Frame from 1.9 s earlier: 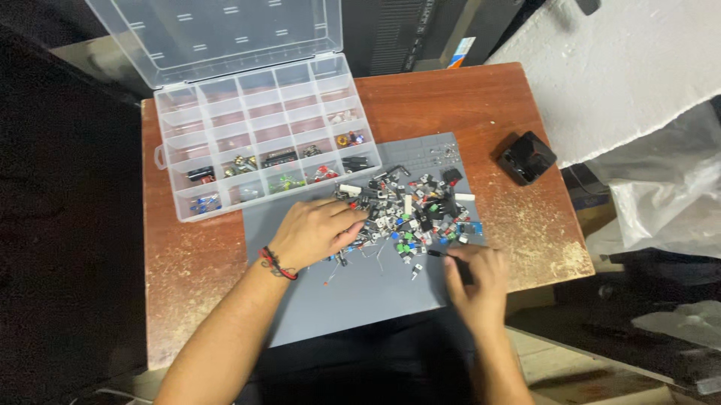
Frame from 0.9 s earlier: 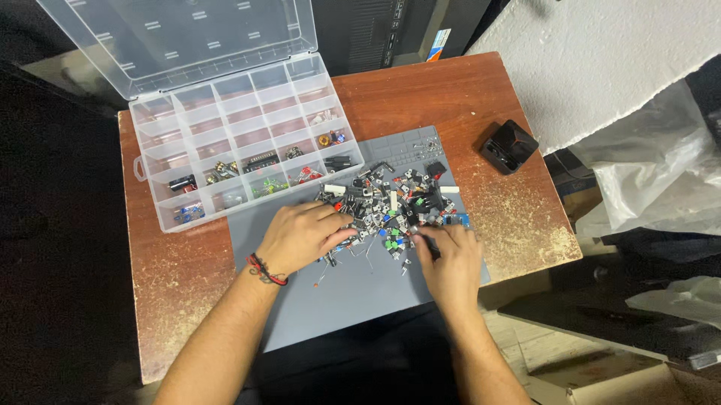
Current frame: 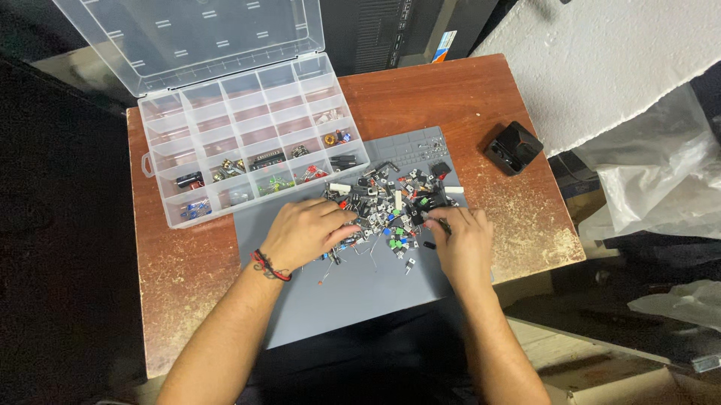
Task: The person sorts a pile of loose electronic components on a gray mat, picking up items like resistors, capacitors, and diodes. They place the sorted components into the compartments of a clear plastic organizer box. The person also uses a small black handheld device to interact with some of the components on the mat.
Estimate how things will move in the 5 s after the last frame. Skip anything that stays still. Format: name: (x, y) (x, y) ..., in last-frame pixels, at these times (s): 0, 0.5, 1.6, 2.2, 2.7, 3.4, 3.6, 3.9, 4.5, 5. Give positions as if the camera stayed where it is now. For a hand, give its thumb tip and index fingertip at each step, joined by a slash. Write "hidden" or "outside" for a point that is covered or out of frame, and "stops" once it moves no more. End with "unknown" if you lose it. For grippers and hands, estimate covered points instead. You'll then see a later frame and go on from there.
small black handheld tool: (444, 226) hidden (407, 293) (403, 293) (400, 290) (399, 290) (398, 289) (400, 290) (399, 287) (388, 213)
left hand: (356, 224)/(352, 220) (347, 217)/(343, 214) (286, 186)/(290, 178) (252, 181)/(212, 160) (283, 188)/(242, 166) (310, 198)/(272, 225) (315, 199)/(279, 223) (350, 222)/(335, 205) (358, 235)/(353, 215) (353, 218)/(354, 210)
right hand: (427, 223)/(433, 217) (394, 219)/(393, 214) (390, 279)/(390, 279) (388, 280)/(387, 280) (384, 276)/(385, 278) (383, 276)/(382, 276) (383, 277)/(382, 276) (385, 277)/(384, 277) (383, 275)/(380, 272) (371, 206)/(367, 199)

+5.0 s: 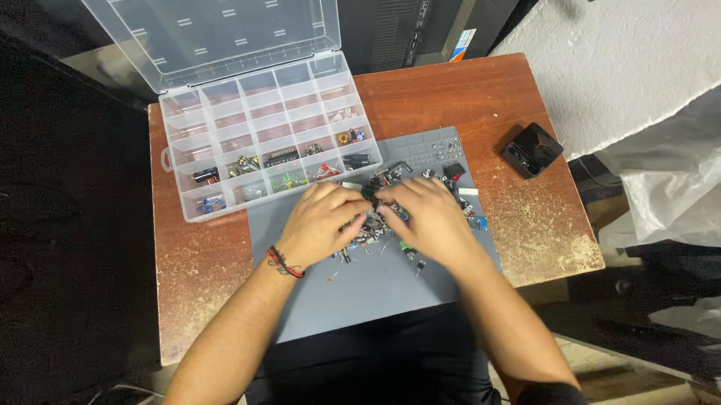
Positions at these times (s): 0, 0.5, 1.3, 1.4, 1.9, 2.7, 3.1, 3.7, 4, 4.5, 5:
small black handheld tool: (400, 213) (381, 195) (390, 186) (390, 184) (392, 184) (388, 211) (387, 203) (387, 202) (387, 200) (384, 201) (380, 207)
small glass fuse: hidden (355, 188) (306, 142) (317, 135) (344, 113) hidden hidden hidden hidden hidden hidden
small glass fuse: hidden hidden hidden hidden hidden hidden (366, 203) (356, 201) (359, 200) (360, 201) (339, 172)
left hand: (365, 217)/(366, 209) (351, 198)/(350, 182) (306, 148)/(301, 143) (317, 137)/(314, 135) (339, 118)/(340, 119) (348, 223)/(354, 216) (355, 220)/(344, 217) (354, 204)/(354, 199) (358, 209)/(356, 195) (355, 202)/(361, 193) (337, 180)/(337, 171)
right hand: (383, 205)/(379, 198) (357, 192)/(357, 185) (374, 180)/(377, 177) (374, 181)/(378, 180) (375, 179)/(378, 178) (375, 220)/(380, 215) (368, 207)/(371, 202) (368, 204)/(365, 198) (363, 203)/(359, 195) (357, 212)/(357, 192) (365, 214)/(360, 203)

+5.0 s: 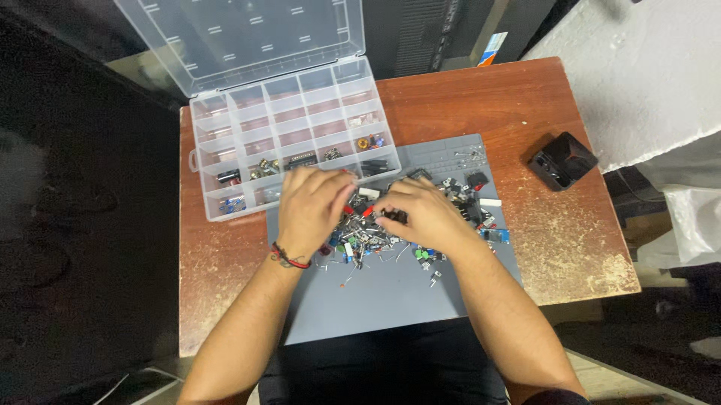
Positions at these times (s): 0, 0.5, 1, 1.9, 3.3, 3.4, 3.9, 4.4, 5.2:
small black handheld tool: (395, 216) (401, 206) (405, 198) (405, 202) stops
small glass fuse: (355, 180) (357, 113) hidden hidden hidden hidden hidden hidden hidden
small glass fuse: hidden hidden (383, 188) (377, 197) (378, 196) (376, 198) (366, 187) (353, 153) hidden
left hand: (353, 187)/(353, 178) (352, 116)/(355, 114) (359, 170)/(369, 152) (372, 199)/(374, 195) (373, 202)/(375, 190) (373, 203)/(375, 191) (362, 194)/(368, 182) (352, 160)/(351, 151) (348, 145)/(357, 139)
right hand: (380, 222)/(375, 211) (384, 209)/(383, 200) (388, 200)/(385, 188) (381, 200)/(380, 193) (381, 201)/(380, 195) (380, 203)/(379, 197) (379, 202)/(380, 203) stops

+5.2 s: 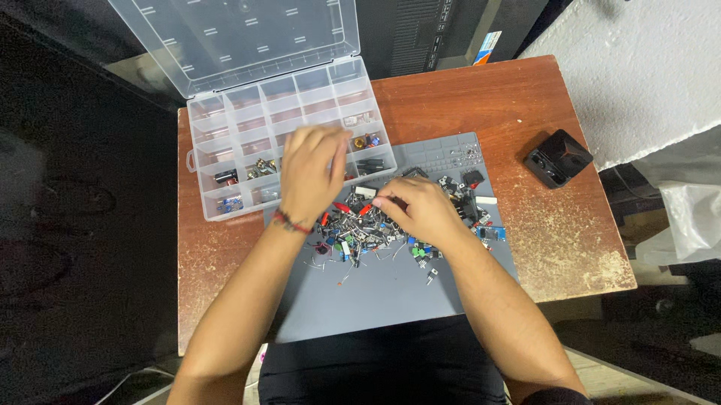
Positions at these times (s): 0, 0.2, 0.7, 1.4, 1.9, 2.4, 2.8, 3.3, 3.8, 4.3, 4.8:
small black handheld tool: (398, 204) (400, 201) (396, 200) (381, 216) (380, 216) (387, 210) stops
red alligator clip: (342, 207) (342, 207) (342, 207) (342, 207) (343, 217) (349, 221) stops
red alligator clip: (324, 219) (324, 218) (323, 214) (326, 216) (342, 207) (343, 209) hidden hidden hidden hidden hidden
left hand: (344, 143)/(352, 137) (335, 188)/(340, 180) (321, 212)/(316, 219) (320, 226)/(316, 224) (332, 224)/(331, 219) (340, 213)/(337, 210) (356, 212)/(360, 205) (353, 209)/(355, 200) stops
right hand: (377, 199)/(378, 200) (382, 194)/(379, 194) (378, 195)/(376, 193) (366, 218)/(359, 205) (365, 217)/(366, 209) (368, 210)/(364, 204) stops

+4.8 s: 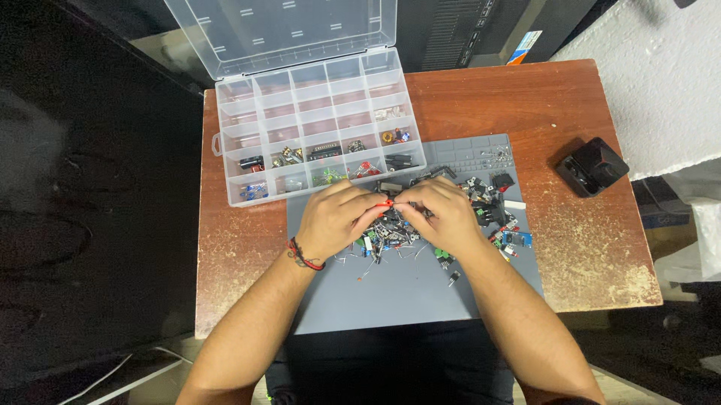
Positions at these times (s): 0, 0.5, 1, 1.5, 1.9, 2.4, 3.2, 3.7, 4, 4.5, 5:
red alligator clip: (388, 204) (387, 204) (388, 204) (390, 202) (373, 180) (349, 124) (367, 121) stops
red alligator clip: (376, 217) (376, 217) (376, 217) (376, 217) (376, 217) (376, 217) (374, 218) (384, 206) (387, 206) (371, 206) (385, 201)
left hand: (383, 204)/(388, 199) (383, 205)/(387, 202) (383, 205)/(387, 203) (383, 204)/(389, 199) (364, 186)/(374, 178) (345, 127)/(344, 123) (360, 205)/(368, 201) (379, 208)/(381, 201) (384, 207)/(386, 202) (382, 207)/(384, 203) (385, 203)/(387, 191)
right hand: (398, 204)/(395, 200) (398, 203)/(393, 201) (399, 204)/(395, 201) (399, 203)/(396, 199) (400, 198)/(400, 186) (403, 197)/(401, 192) (379, 217)/(382, 212) (392, 208)/(388, 202) (395, 205)/(390, 199) (395, 204)/(394, 201) (396, 204)/(390, 197)

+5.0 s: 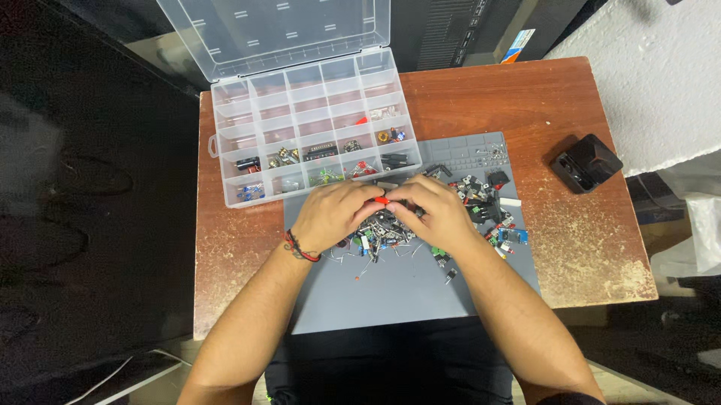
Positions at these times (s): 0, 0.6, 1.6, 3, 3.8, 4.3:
red alligator clip: (381, 200) (383, 201) (387, 205) (368, 174) (354, 118) (357, 121)
left hand: (381, 202)/(383, 190) (381, 202)/(383, 196) (380, 202)/(381, 208) (359, 182)/(366, 180) (346, 133)/(354, 130) (360, 206)/(365, 204)

